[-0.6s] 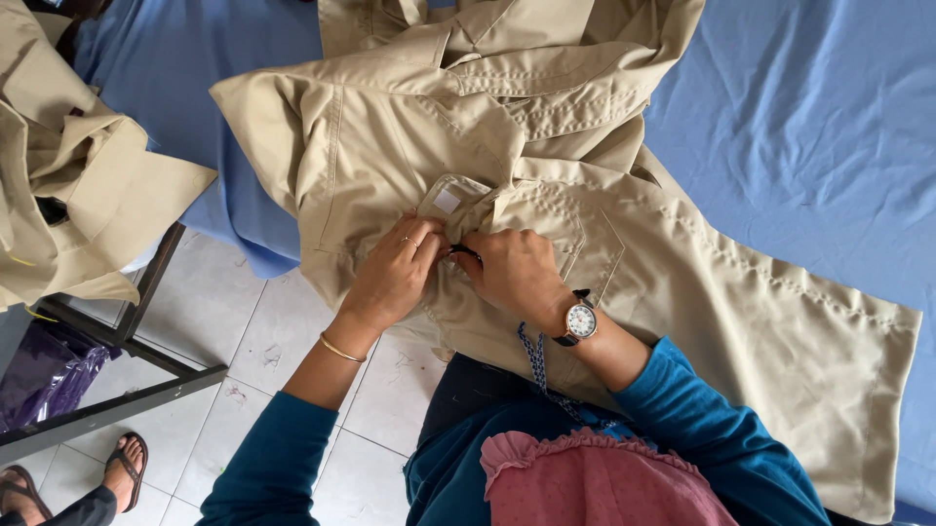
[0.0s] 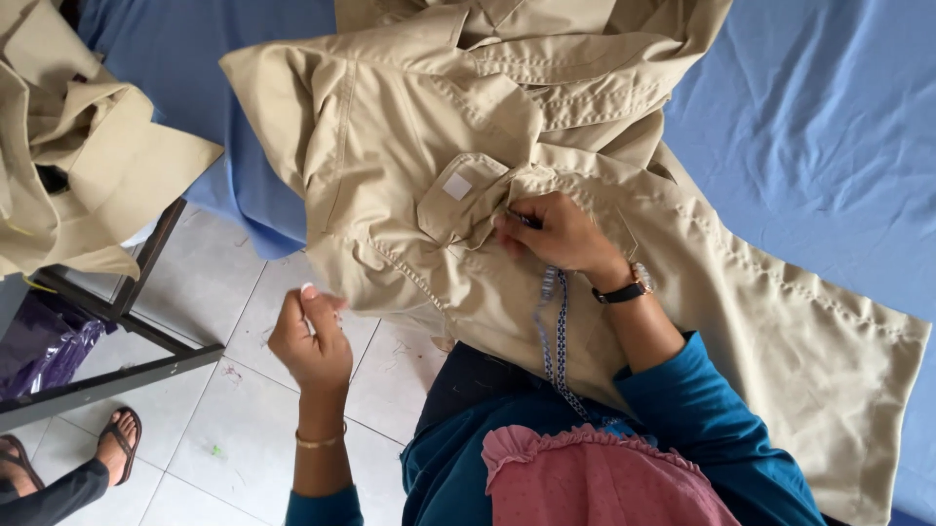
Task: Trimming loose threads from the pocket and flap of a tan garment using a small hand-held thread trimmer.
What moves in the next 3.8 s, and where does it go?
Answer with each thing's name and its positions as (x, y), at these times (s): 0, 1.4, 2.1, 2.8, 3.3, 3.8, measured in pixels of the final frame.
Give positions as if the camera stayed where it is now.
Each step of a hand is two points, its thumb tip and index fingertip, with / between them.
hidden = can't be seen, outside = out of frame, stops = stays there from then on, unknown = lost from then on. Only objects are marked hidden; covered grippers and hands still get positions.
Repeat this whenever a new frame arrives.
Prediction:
tan shirt with flap pocket: (548, 197) (573, 186) (574, 180) (555, 202) (589, 239) (555, 216)
small thread trimmer on blue cord: (522, 219) (515, 255) (926, 346) (896, 394) hidden hidden
left hand: (311, 289)/(337, 309) (381, 305)/(386, 300) (426, 209)/(433, 207) (534, 289)/(539, 234) (513, 152)/(459, 165) (356, 141)/(242, 142)
right hand: (494, 224)/(494, 237) (530, 237)/(499, 202) (908, 338)/(920, 301) (884, 374)/(910, 363) (850, 477)/(862, 492) outside

